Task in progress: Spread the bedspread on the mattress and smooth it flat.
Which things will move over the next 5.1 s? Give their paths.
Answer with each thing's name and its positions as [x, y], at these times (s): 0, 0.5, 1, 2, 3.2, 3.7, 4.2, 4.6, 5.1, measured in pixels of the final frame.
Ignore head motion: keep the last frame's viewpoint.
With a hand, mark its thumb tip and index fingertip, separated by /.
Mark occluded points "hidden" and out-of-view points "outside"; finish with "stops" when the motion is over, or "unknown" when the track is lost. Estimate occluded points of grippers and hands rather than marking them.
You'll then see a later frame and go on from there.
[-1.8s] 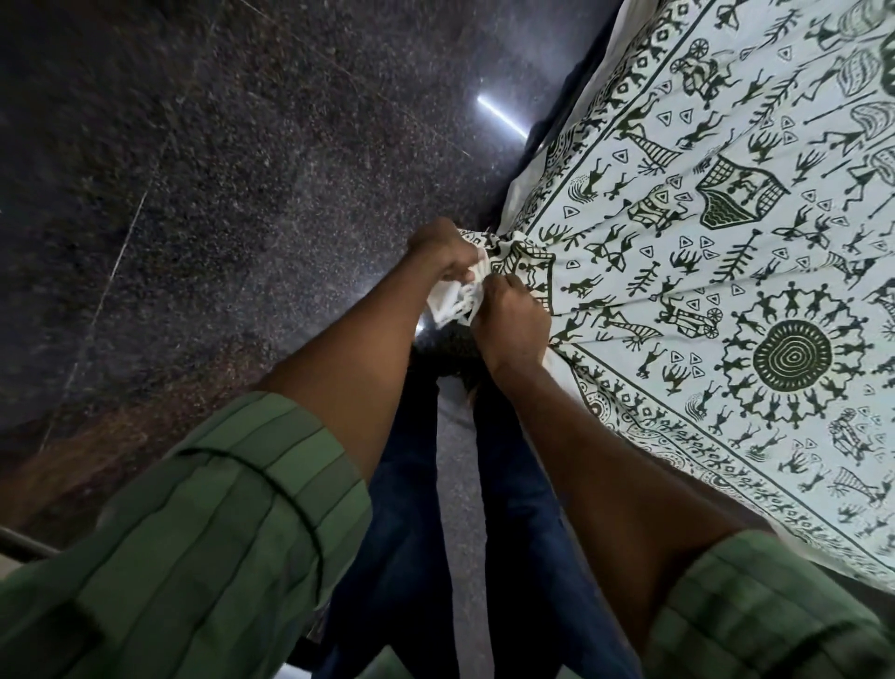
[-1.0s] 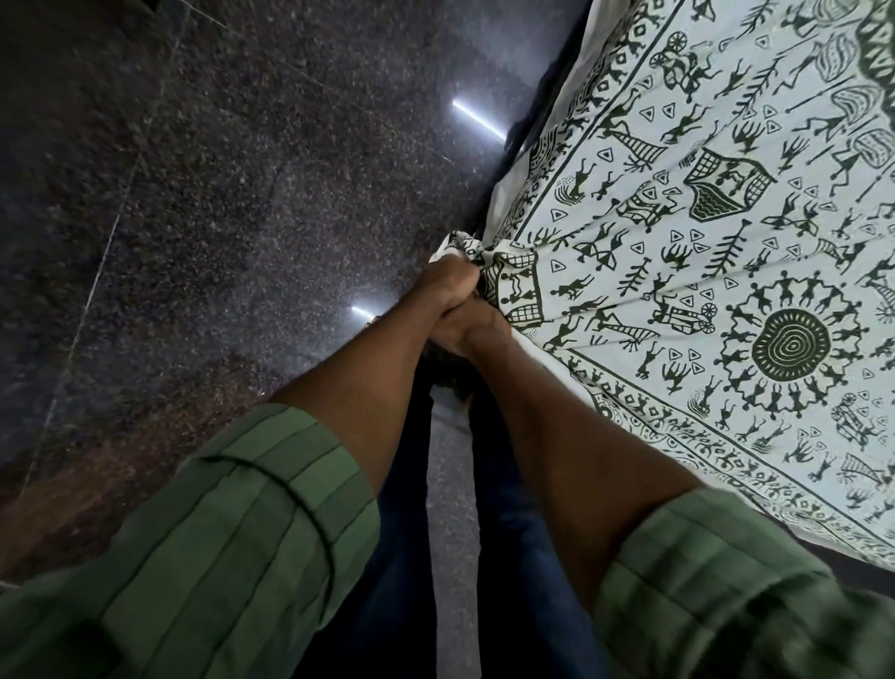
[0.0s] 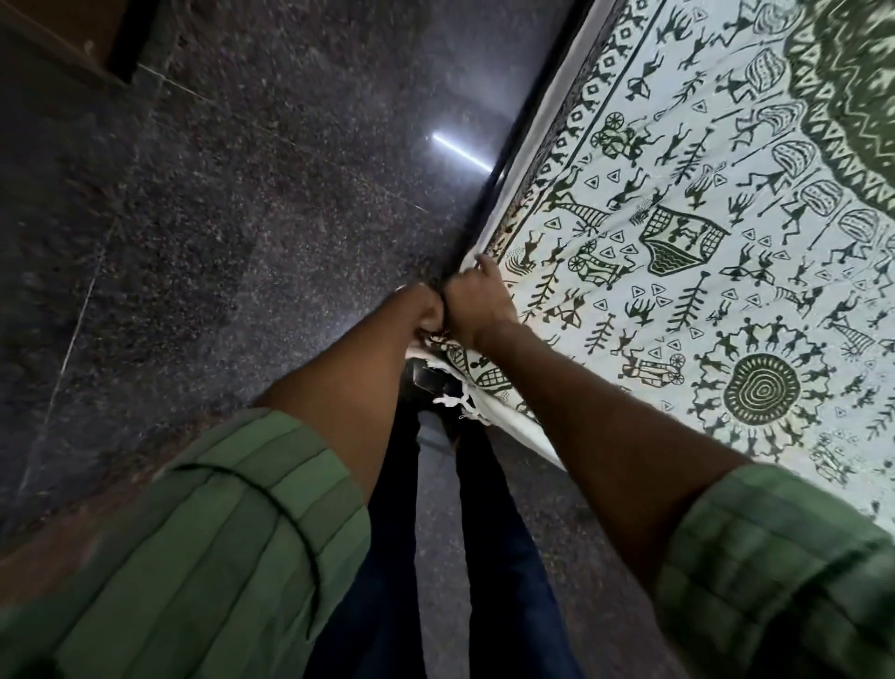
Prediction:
white bedspread with green folk print: [727, 252] [724, 294] [742, 313] [818, 377] [809, 394] [781, 387] [793, 397] [796, 402] [778, 393]
left hand: [428, 327]/[432, 344] [464, 284]/[476, 321] [447, 294]/[446, 310] [588, 451]/[592, 449] [622, 481]/[627, 470] [608, 477]/[600, 446] [619, 461]/[614, 446] [618, 468]/[624, 463] [625, 475]/[615, 457]
right hand: [440, 308]/[450, 309] [455, 355]/[469, 306] [462, 357]/[485, 303] [616, 472]/[620, 470] [634, 521]/[634, 476] [633, 467]/[624, 461] [654, 481]/[642, 470] [645, 486]/[642, 478] [610, 494]/[621, 467]

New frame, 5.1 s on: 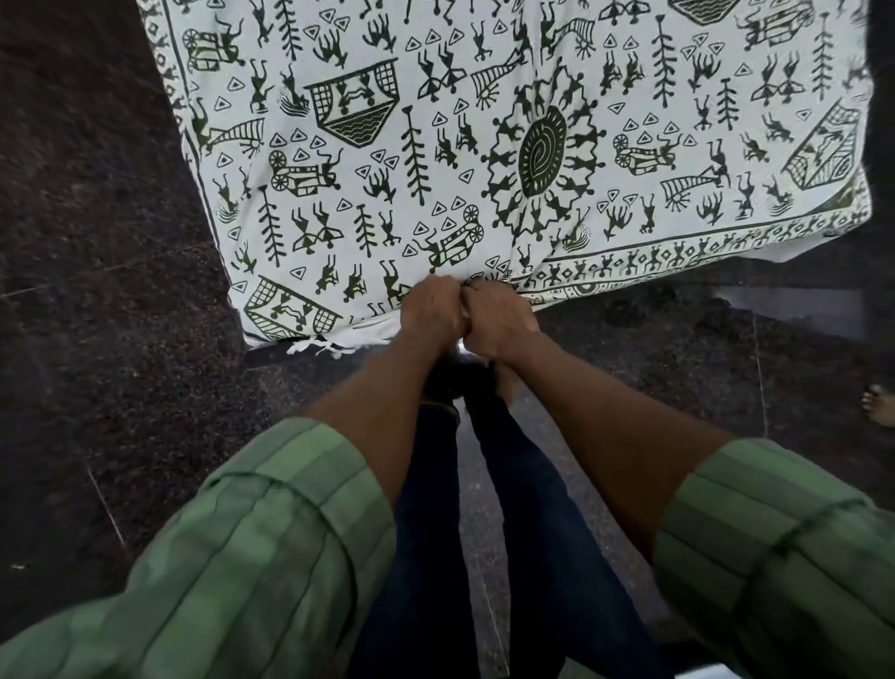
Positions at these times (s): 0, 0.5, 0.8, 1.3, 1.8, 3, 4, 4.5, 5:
white bedspread with green folk print: [517, 140] [521, 148] [514, 157] [517, 156] [517, 160] [502, 163] [516, 132] [542, 114] [589, 41]
left hand: [461, 311]/[452, 302] [437, 304]/[448, 294] [425, 316]/[437, 305] [453, 319]/[445, 314] [435, 345]/[442, 324] [405, 317]/[386, 320] [380, 332]/[374, 317] [526, 285]/[523, 279] [764, 203]/[747, 180]
right hand: [467, 334]/[467, 306] [494, 329]/[478, 310] [482, 302]/[476, 295] [483, 339]/[478, 313] [453, 333]/[463, 312] [431, 345]/[420, 321] [457, 325]/[455, 313] [553, 287]/[544, 280] [753, 210]/[762, 190]

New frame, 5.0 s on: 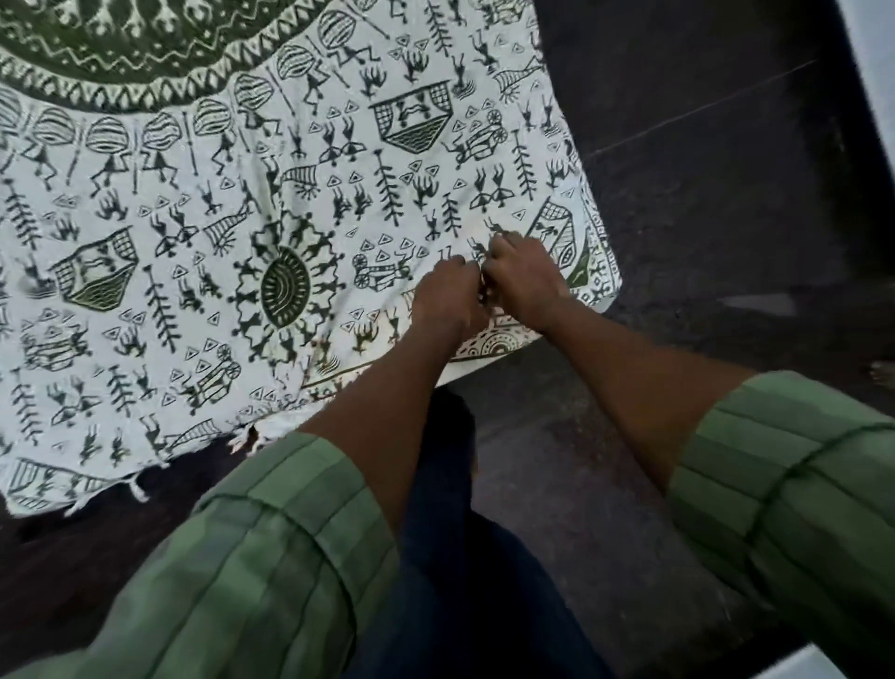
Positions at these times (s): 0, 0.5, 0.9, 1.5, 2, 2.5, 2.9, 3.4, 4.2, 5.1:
white bedspread with green folk print: [280, 196] [296, 165] [329, 181] [381, 231] [376, 247] [368, 247] [383, 256] [378, 248] [407, 206] [499, 155]
left hand: [490, 301]/[475, 281] [504, 293]/[497, 295] [539, 305]/[535, 301] [557, 304]/[554, 301] [558, 322]/[551, 296] [545, 322]/[541, 298] [550, 322]/[551, 304] [565, 297]/[544, 294] [610, 251]/[591, 268] [632, 248]/[623, 246]
right hand: [498, 302]/[500, 283] [527, 276]/[517, 277] [574, 296]/[552, 275] [600, 280]/[572, 270] [582, 307]/[554, 297] [568, 303]/[556, 299] [558, 286]/[561, 282] [588, 305]/[576, 289] [582, 245]/[575, 235] [563, 203]/[560, 239]

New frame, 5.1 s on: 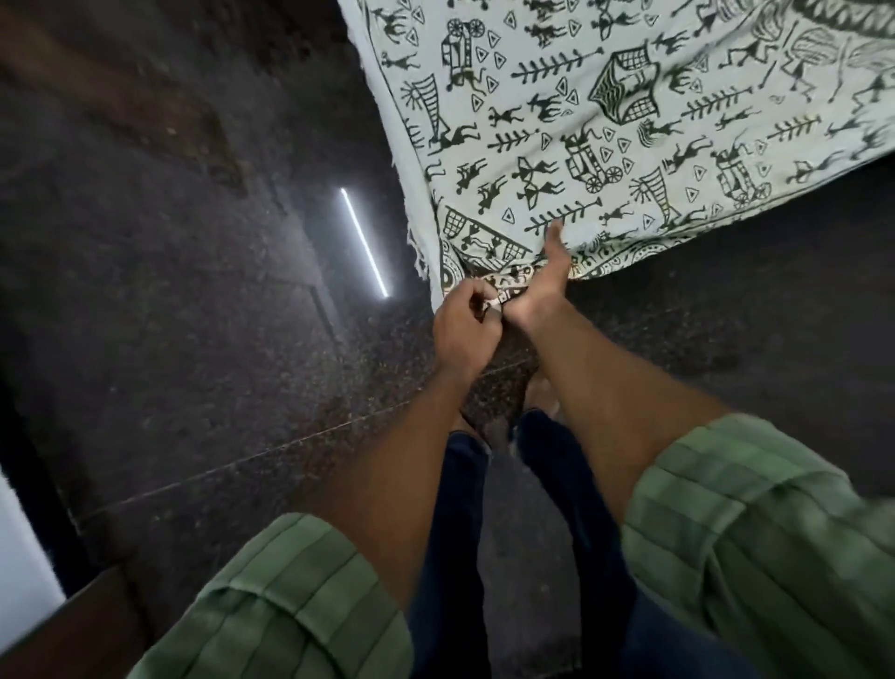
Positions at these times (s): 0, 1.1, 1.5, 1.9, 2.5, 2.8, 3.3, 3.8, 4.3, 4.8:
white bedspread with green folk print: [601, 112] [626, 71] [626, 76] [620, 82] [607, 100] [611, 70] [615, 39] [571, 14] outside outside
left hand: [490, 312]/[493, 297] [504, 259]/[500, 265] [506, 259]/[474, 267] [499, 252]/[513, 272] [492, 242]/[474, 266] [471, 280]/[464, 284] [493, 269]/[491, 271] [490, 289]/[489, 280] [448, 222]/[436, 218] [454, 182]/[456, 193]
right hand: [544, 216]/[507, 239] [533, 253]/[510, 260] [523, 253]/[504, 282] [537, 271]/[514, 279] [529, 216]/[503, 233] [518, 262]/[543, 308] [495, 252]/[480, 228] [492, 259]/[457, 224] [441, 209]/[441, 199] [425, 147]/[434, 134]

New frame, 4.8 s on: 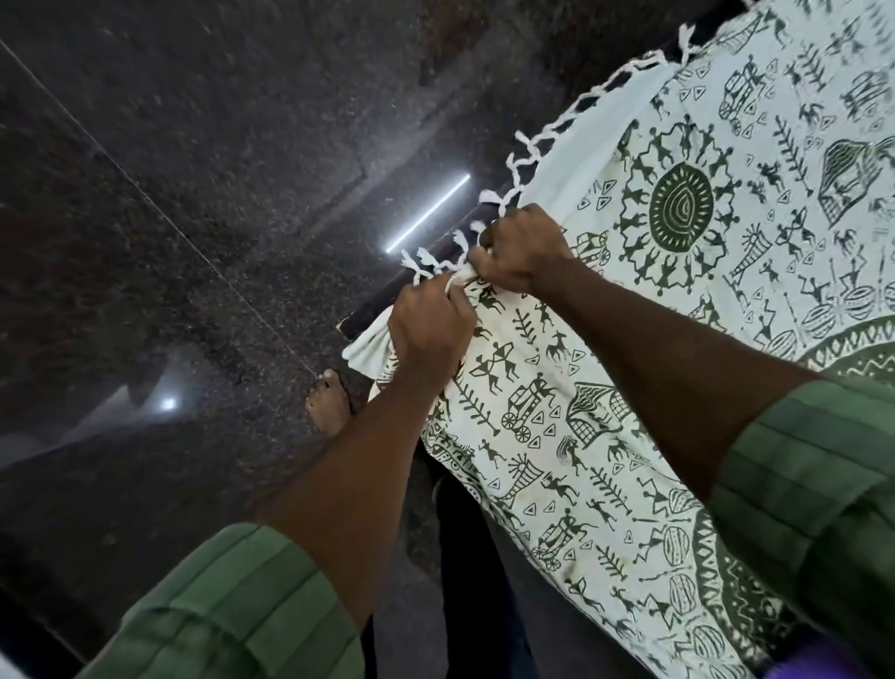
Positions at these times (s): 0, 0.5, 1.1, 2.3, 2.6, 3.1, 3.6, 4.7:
white bedspread with green folk print: [713, 301] [710, 276] [654, 354] [681, 323] [703, 292] [723, 288] [746, 287] [732, 297]
left hand: [454, 284]/[449, 290] [425, 265]/[431, 254] [491, 243]/[482, 249] [551, 211]/[528, 204] [564, 170]/[555, 158] [636, 156]/[608, 146] [645, 153]/[627, 157] [478, 270]/[475, 243]
right hand: [473, 244]/[494, 248] [516, 237]/[520, 216] [491, 219]/[508, 223] [551, 183]/[558, 191] [621, 116]/[616, 91] [619, 110]/[621, 129] [659, 84]/[678, 71] [498, 245]/[492, 231]

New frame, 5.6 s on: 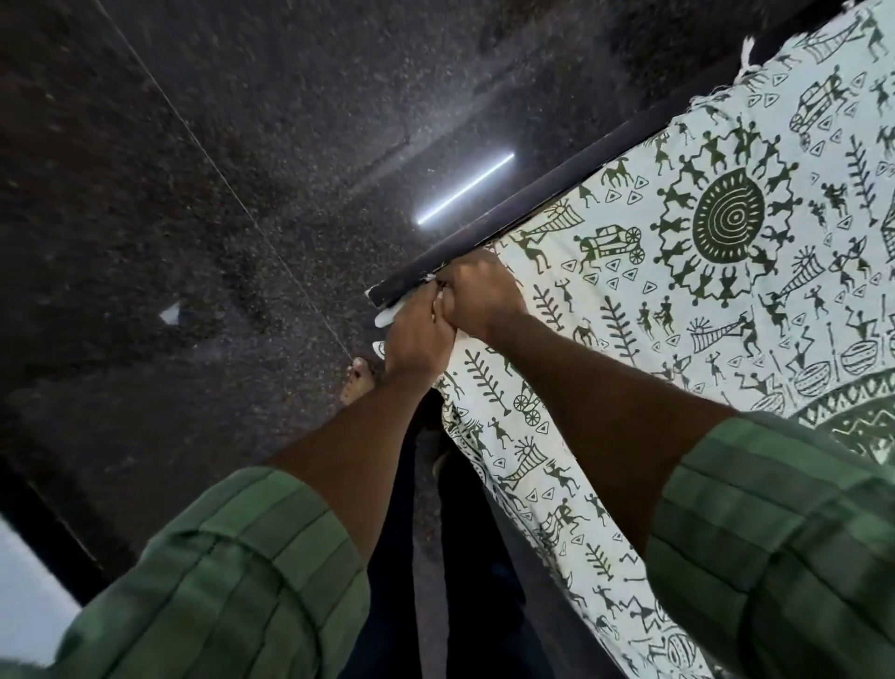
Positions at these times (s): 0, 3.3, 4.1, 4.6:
white bedspread with green folk print: [713, 329] hidden hidden [828, 383]

